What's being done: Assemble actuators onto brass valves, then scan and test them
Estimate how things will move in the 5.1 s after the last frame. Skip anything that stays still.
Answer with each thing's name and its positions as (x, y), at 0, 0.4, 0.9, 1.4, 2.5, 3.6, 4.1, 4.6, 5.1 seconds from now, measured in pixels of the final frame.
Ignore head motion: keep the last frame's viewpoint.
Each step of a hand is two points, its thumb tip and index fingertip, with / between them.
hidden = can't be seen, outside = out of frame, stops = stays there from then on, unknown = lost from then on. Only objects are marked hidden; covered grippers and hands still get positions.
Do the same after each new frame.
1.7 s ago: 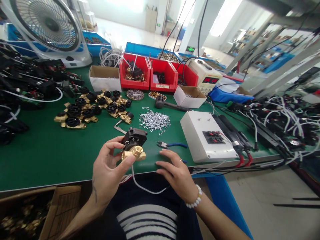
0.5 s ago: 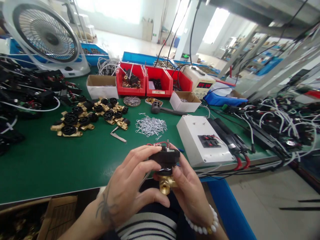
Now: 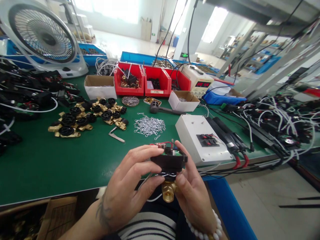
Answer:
black actuator with brass valve attached: (169, 170) (174, 172) (173, 167) (152, 127) (147, 127) (143, 122) (142, 121) (142, 121) (138, 122)
left hand: (158, 174)/(161, 171) (164, 178)/(167, 177) (163, 172)/(155, 139) (158, 139)/(153, 117) (153, 136)/(146, 119) (135, 112)/(145, 115) (134, 112)/(144, 116) (135, 111)/(145, 116) (130, 115)/(138, 114)
right hand: (176, 172)/(177, 143) (179, 176)/(181, 146) (179, 178)/(181, 138) (188, 119)/(188, 119) (191, 114)/(193, 121) (192, 113)/(193, 121) (192, 114)/(193, 121) (190, 112)/(193, 122) (192, 110)/(194, 122)

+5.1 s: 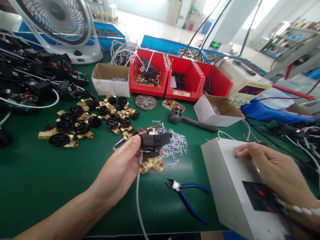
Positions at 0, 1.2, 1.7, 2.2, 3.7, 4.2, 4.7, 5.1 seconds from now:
black actuator with brass valve attached: (153, 148) (153, 155) (152, 151) (153, 152) (116, 165) (152, 152) (138, 159) (157, 160)
left hand: (142, 135)/(153, 133) (141, 137)/(159, 143) (142, 136)/(160, 142) (141, 137)/(160, 142) (126, 147)/(148, 147) (131, 125)/(165, 145) (153, 148)/(161, 148) (152, 151)/(162, 144)
right hand: (245, 142)/(238, 156) (240, 147)/(235, 152) (237, 149)/(234, 150) (235, 151)/(234, 151) unknown

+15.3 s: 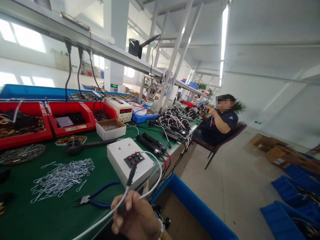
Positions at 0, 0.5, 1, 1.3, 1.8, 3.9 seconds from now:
white test cable with black connector: (131, 177) (143, 201) (128, 212) (136, 194) (134, 193) (113, 225)
right hand: (138, 194)/(127, 207) (137, 199)/(123, 217) (139, 198)/(117, 218) (135, 193)/(130, 192) (137, 185)/(130, 189) (116, 144)/(117, 148)

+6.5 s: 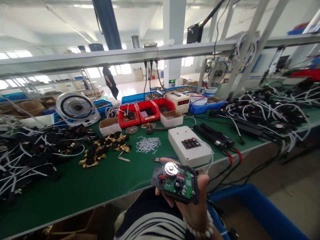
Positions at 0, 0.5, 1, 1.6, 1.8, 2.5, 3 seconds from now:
black actuator with exposed circuit board: (176, 182) (171, 189) (156, 193) (132, 187) (135, 174) (129, 162) (129, 162)
brass valve with black round cap: hidden hidden hidden hidden hidden (113, 166) (141, 186)
right hand: (207, 174)/(161, 161) (206, 179)/(154, 162) (190, 182)/(146, 169) (130, 187)/(131, 173) (130, 172)/(134, 167) (139, 172)/(138, 177) (149, 195)/(138, 188)

